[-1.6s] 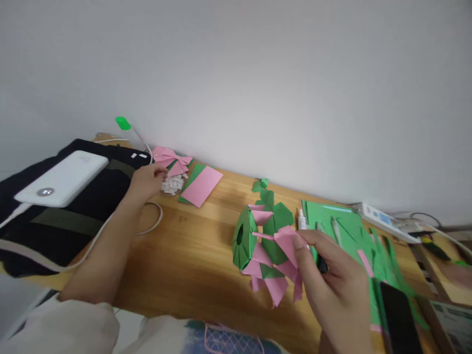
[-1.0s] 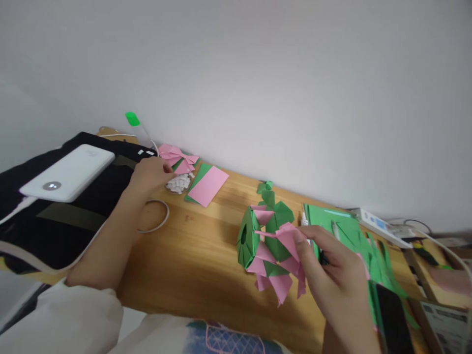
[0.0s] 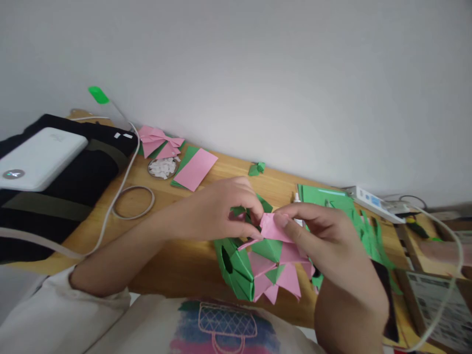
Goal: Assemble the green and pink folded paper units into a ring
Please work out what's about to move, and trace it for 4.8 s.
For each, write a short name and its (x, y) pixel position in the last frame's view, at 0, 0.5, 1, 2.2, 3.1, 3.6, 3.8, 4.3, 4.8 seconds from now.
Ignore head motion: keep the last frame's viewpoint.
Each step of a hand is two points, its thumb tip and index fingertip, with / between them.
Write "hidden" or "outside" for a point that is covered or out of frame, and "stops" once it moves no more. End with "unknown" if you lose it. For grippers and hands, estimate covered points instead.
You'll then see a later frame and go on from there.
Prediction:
green and pink origami ring: (262, 254) (278, 239) (293, 229) (296, 233) (294, 237) (292, 233) (294, 236) (288, 230) (287, 222)
left hand: (261, 234)/(257, 232) (282, 222)/(275, 220) (295, 213)/(286, 218) (299, 226)/(285, 222) (287, 220)/(287, 219) (291, 220)/(292, 218) (292, 220)/(295, 214) (286, 206)/(286, 207) (283, 207)/(282, 189)
right hand: (276, 216)/(273, 231) (289, 206)/(288, 216) (309, 203)/(307, 216) (307, 207)/(308, 224) (298, 218)/(295, 224) (306, 219)/(305, 228) (303, 219)/(300, 227) (297, 215)/(299, 228) (305, 222)/(294, 227)

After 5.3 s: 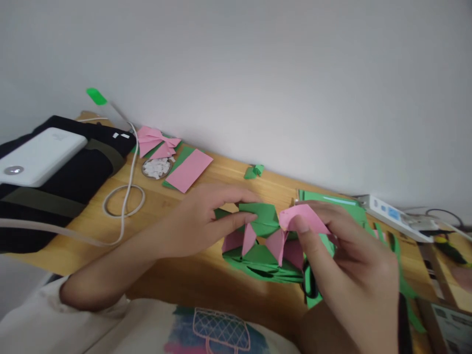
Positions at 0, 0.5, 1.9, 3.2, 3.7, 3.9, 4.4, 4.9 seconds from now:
green and pink origami ring: (267, 241) (267, 241) (261, 247) (252, 270) (255, 271) (255, 272) (259, 277) (260, 275)
left hand: (255, 214)/(267, 214) (256, 218)/(266, 226) (260, 217)/(255, 238) (252, 236)/(267, 249) (255, 235)/(266, 247) (253, 235)/(271, 246) (258, 251)/(260, 259) (257, 249)/(260, 260)
right hand: (297, 224)/(291, 227) (300, 230)/(293, 226) (292, 232)/(288, 236) (286, 250)/(278, 259) (286, 249)/(277, 255) (287, 250)/(278, 259) (284, 248)/(278, 257) (283, 251)/(282, 260)

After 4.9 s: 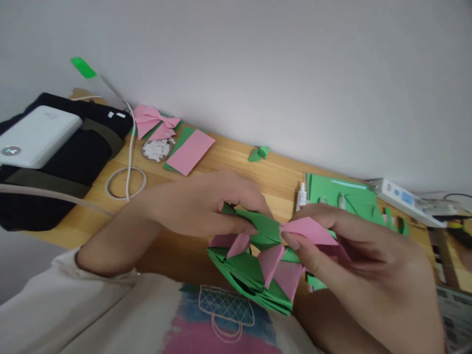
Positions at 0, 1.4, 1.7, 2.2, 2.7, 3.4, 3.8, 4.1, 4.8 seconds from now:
green and pink origami ring: (263, 256) (249, 229) (251, 227) (251, 227) (252, 229) (252, 231) (254, 228) (252, 227) (272, 191)
left hand: (260, 230)/(263, 241) (263, 204)/(251, 212) (268, 202)/(253, 212) (266, 202)/(254, 214) (265, 205)/(256, 217) (272, 207)/(253, 219) (269, 199)/(249, 217) (260, 208)/(249, 218) (263, 200)/(267, 200)
right hand: (289, 232)/(287, 242) (280, 194)/(278, 216) (275, 192)/(275, 217) (276, 192)/(279, 220) (279, 196)/(279, 220) (274, 205)/(278, 224) (282, 204)/(280, 216) (279, 212)/(275, 216) (304, 214)/(312, 175)

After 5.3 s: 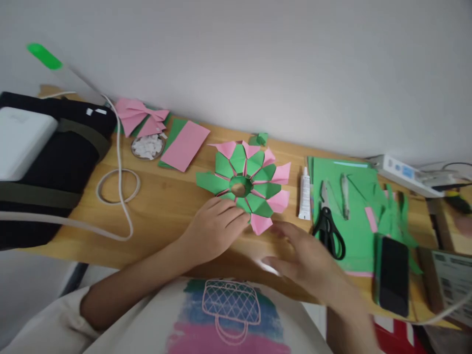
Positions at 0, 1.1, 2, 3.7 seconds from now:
green and pink origami ring: (243, 187) (250, 184) (257, 182) (250, 182)
white power bank: (16, 142) (16, 142) (16, 142) outside
left hand: (245, 220)/(247, 219) (252, 208)/(247, 213) (254, 215)/(244, 214) outside
right hand: (266, 253)/(269, 227) (264, 213)/(261, 212) (272, 212)/(267, 219) (143, 261)/(163, 267)

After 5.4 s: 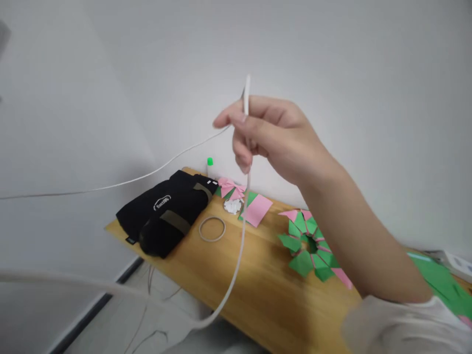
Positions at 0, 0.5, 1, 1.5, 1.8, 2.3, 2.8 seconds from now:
white power bank: hidden hidden (206, 211) (224, 217) (224, 218) (215, 224) (211, 229)
long white cable: (246, 187) (168, 332) (225, 323) (225, 330) (227, 330) (232, 340) (130, 302)
right hand: (234, 117)/(211, 124) outside outside (208, 347)/(211, 338) (211, 335)/(220, 333) (221, 318)/(228, 322) (203, 215)/(206, 212)

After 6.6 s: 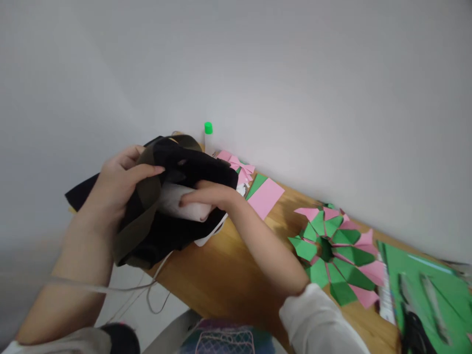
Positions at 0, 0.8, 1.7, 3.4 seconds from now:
white tissue roll: hidden (246, 226) (243, 247) (285, 294)
left hand: (169, 171)/(157, 163) (225, 236)/(237, 196) (227, 221)/(208, 221) (182, 203)/(170, 200)

